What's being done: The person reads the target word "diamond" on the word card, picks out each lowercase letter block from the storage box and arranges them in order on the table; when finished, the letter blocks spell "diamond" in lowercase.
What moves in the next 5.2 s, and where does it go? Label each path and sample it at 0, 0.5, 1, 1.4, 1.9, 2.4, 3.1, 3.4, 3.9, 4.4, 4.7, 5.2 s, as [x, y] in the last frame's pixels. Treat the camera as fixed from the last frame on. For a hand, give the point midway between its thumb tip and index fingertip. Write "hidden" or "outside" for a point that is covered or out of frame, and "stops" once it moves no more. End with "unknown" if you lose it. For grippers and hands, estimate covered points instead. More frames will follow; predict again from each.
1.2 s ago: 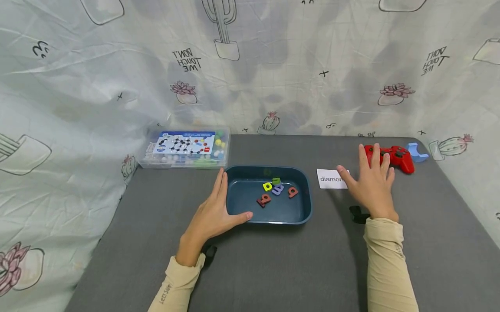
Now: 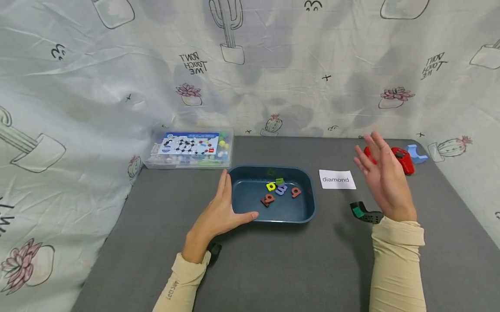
red letter d block: [270, 198] [270, 198] [270, 198] [270, 198] [270, 198] [271, 200] [271, 194] [268, 187] [274, 180] [296, 170] [312, 169] [327, 162]
right hand: [376, 138] [319, 131] [271, 157] [263, 180] [264, 197] [265, 201] [266, 198] [264, 188] [270, 173] [294, 163] [312, 160] [331, 157]

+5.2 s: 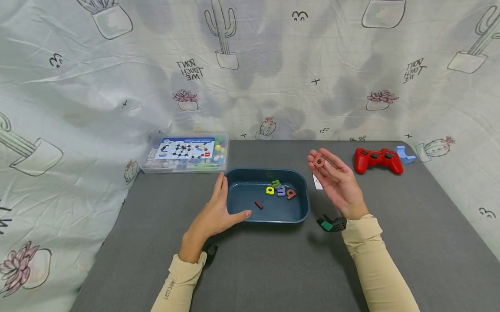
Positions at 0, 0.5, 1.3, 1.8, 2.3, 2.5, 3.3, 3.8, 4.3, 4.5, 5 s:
red letter d block: [319, 161] [319, 173] [324, 195] [325, 204] [320, 203] stops
right hand: [322, 156] [321, 165] [329, 192] [324, 201] [318, 200] [317, 198] [318, 196] [317, 201] [317, 201] [317, 199] [326, 163]

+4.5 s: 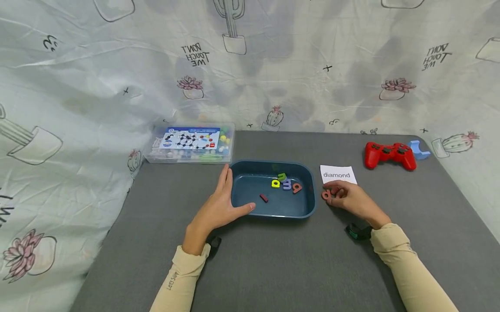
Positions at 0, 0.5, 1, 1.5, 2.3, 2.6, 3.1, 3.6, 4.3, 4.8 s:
dark red letter i block: [264, 198] [264, 198] [264, 198] [264, 198] [264, 198] [264, 198] [264, 198] [264, 199] [264, 195] [261, 181]
right hand: [325, 194] [336, 158] [312, 139] [275, 147] [254, 176] [254, 188] [256, 200] [262, 203] [262, 198] [257, 180]

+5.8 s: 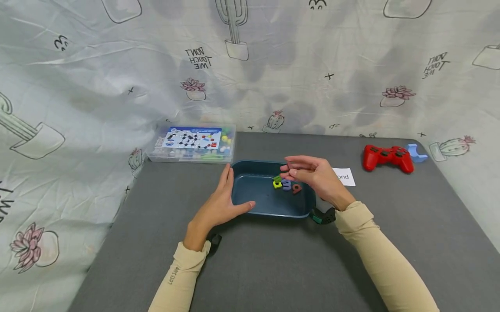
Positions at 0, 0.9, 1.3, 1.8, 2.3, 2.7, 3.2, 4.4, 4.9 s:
dark red letter i block: [287, 170] [318, 179] [330, 185] [337, 191] [332, 194] stops
right hand: [285, 166] [317, 179] [328, 185] [335, 194] stops

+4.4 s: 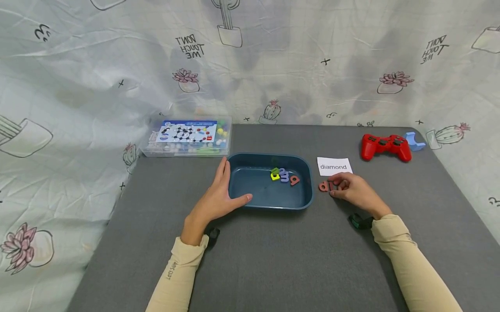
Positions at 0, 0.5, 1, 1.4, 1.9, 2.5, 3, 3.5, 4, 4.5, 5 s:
green letter n block: [275, 171] [275, 171] [275, 171] [275, 171] [275, 171] hidden hidden [268, 171] [265, 174] stops
right hand: [329, 188] [329, 186] [343, 151] [332, 127] [294, 128] [261, 155] [262, 163] [264, 167] [264, 174] [267, 184] [269, 186]

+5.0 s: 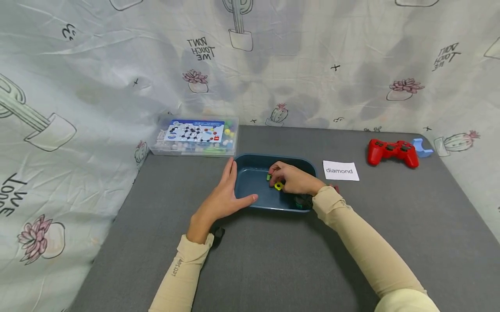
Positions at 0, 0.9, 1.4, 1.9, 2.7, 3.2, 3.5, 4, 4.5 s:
yellow letter a block: [278, 186] [277, 183] [273, 174] [275, 174] [289, 168] [313, 167] [323, 170] [335, 176] [350, 177]
right hand: [275, 188] [273, 186] [269, 175] [270, 172] [284, 165] [308, 164] [320, 167] [332, 176] [348, 175]

